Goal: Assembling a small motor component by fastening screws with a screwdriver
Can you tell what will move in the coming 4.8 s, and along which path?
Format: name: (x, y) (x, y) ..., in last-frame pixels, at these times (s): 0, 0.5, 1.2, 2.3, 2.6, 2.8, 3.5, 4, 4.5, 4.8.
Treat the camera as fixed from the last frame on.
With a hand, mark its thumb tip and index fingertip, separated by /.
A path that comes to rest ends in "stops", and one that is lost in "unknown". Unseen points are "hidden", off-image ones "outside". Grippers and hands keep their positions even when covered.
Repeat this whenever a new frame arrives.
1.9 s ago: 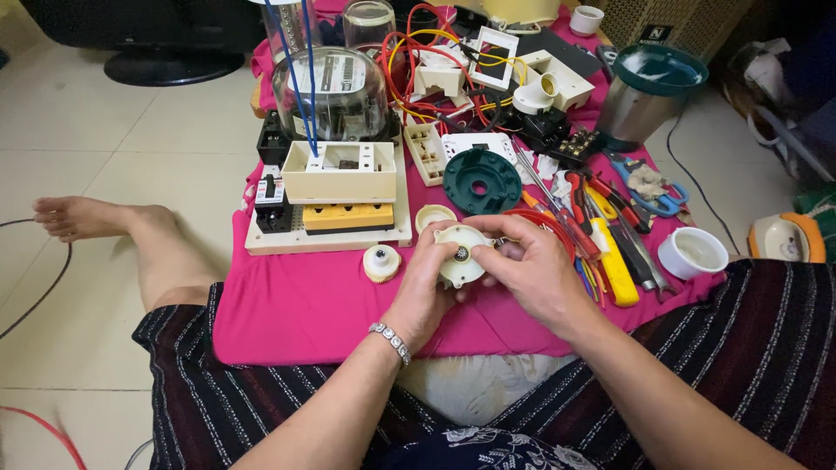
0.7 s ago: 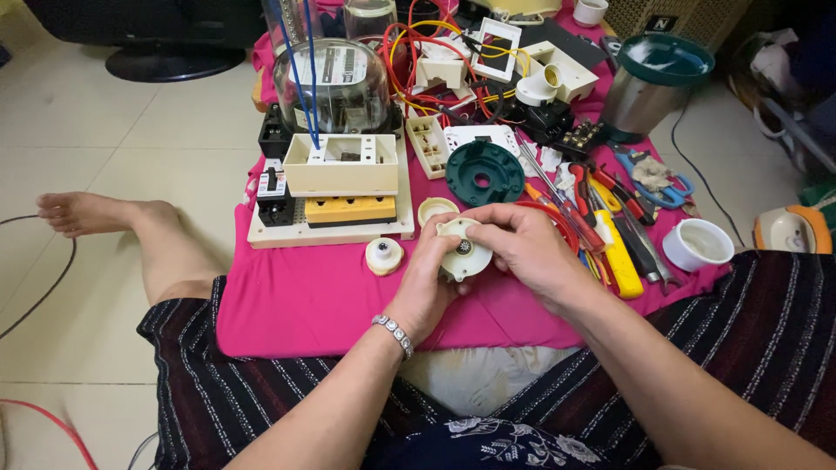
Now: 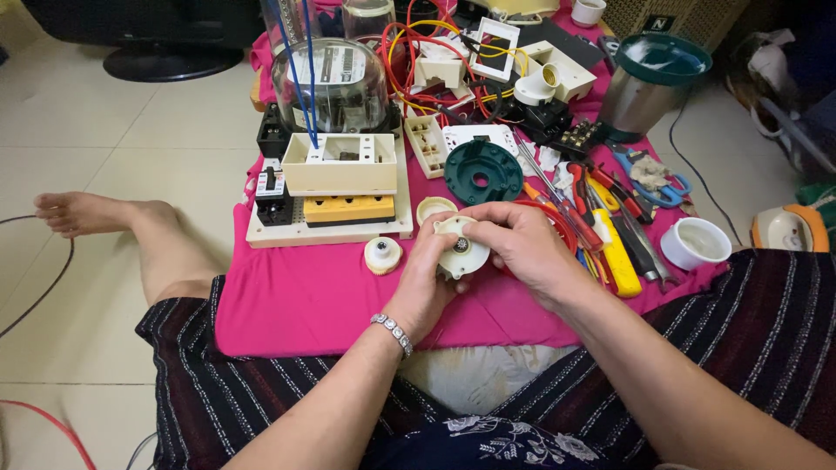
right hand: (461, 231)/(456, 224) (458, 230)/(456, 224) (460, 229)/(459, 220) (567, 236)/(558, 227) (580, 226)/(574, 215) (560, 246)/(552, 243) (523, 276)/(532, 277) (492, 254)/(498, 254) (528, 277)/(535, 277) (504, 274)/(506, 274)

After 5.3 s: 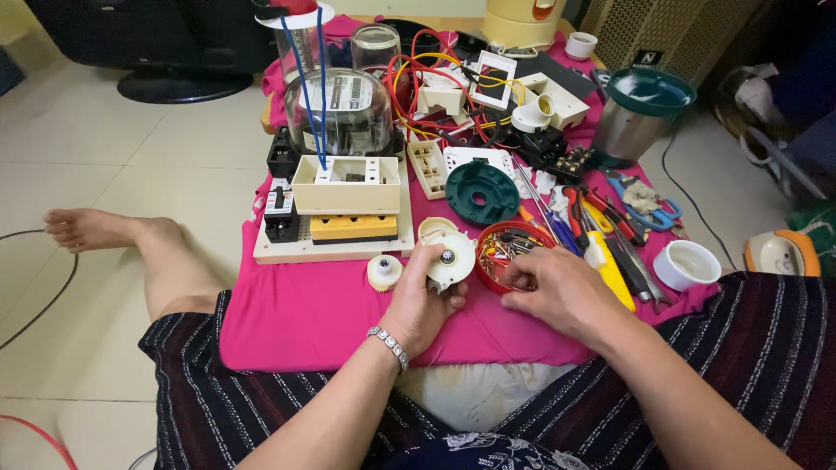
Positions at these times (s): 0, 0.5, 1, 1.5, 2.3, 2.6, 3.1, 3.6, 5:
right hand: (507, 302)/(509, 291) (500, 301)/(500, 297) (536, 256)/(534, 247) (538, 256)/(523, 252) (535, 240)/(528, 235) (538, 235)/(523, 230) (541, 265)/(516, 263) (545, 258)/(516, 259) (543, 255)/(513, 249)

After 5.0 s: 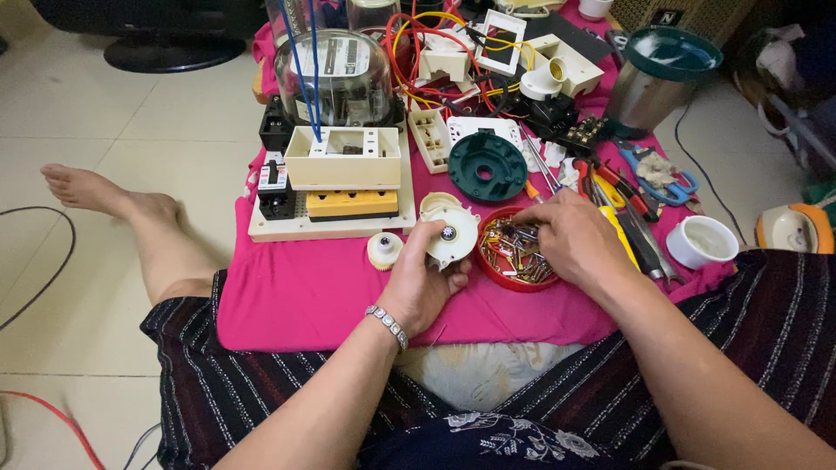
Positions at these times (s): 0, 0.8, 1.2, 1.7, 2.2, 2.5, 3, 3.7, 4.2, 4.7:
right hand: (550, 230)/(518, 224) (569, 228)/(538, 231) (544, 222)/(535, 209) (566, 236)/(567, 231) (524, 256)/(500, 257) (529, 248)/(500, 250) (527, 250)/(500, 252) (527, 256)/(497, 260) (525, 251)/(494, 251) (529, 247)/(499, 251)

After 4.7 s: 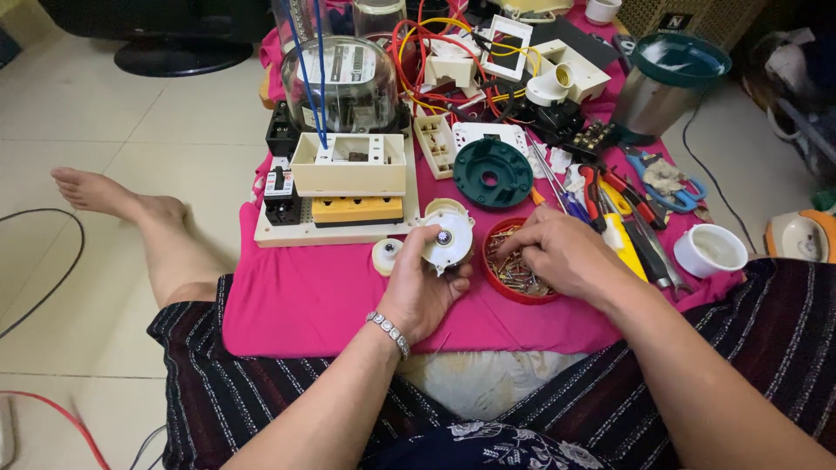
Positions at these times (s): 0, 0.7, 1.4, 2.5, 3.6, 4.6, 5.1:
small motor with round white cap: (445, 239) (446, 240) (470, 248) (461, 242) (469, 252) stops
left hand: (435, 220)/(458, 237) (435, 221)/(458, 238) (468, 224)/(460, 231) (491, 277)/(441, 196) (490, 279)/(457, 208) (495, 284)/(458, 206) (497, 282)/(467, 220)
right hand: (533, 254)/(502, 257) (540, 251)/(512, 250) (462, 295)/(459, 220) (463, 278)/(470, 234) (484, 246)/(482, 219) (492, 245)/(483, 232) (492, 246)/(485, 234)

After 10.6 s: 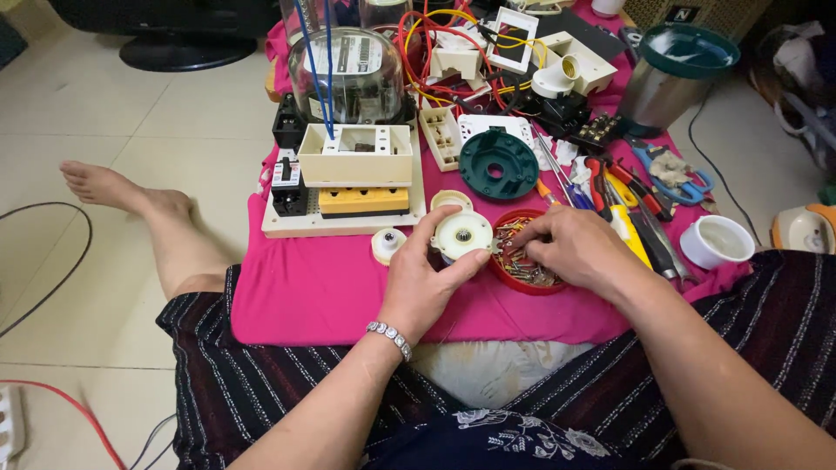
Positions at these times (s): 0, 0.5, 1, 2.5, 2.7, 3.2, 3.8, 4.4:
right hand: (530, 252)/(519, 250) (522, 251)/(513, 247) (506, 247)/(506, 245) (511, 233)/(513, 226) (515, 221)/(514, 210) (508, 220)/(505, 211) (502, 230)/(496, 222) (500, 230)/(498, 223)

